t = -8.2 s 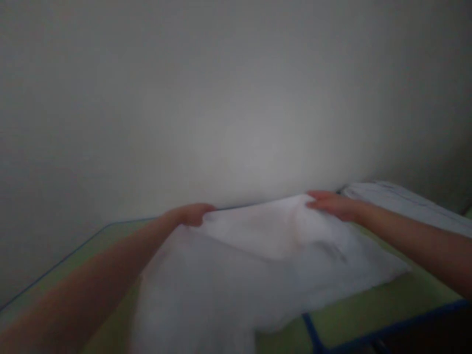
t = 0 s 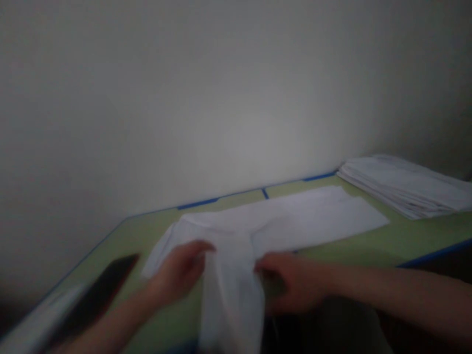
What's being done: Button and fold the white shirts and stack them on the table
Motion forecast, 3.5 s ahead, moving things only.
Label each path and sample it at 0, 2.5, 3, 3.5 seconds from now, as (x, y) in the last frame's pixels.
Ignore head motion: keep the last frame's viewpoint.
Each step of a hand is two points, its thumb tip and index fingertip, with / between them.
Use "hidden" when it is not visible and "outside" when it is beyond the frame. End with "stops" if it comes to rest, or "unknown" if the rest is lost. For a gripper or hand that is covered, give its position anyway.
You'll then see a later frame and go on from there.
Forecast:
white shirt: (254, 231) (267, 225) (271, 228) (259, 230)
left hand: (204, 259)/(215, 253) (203, 297)/(213, 263) (177, 271)/(188, 266) (188, 264)/(201, 253)

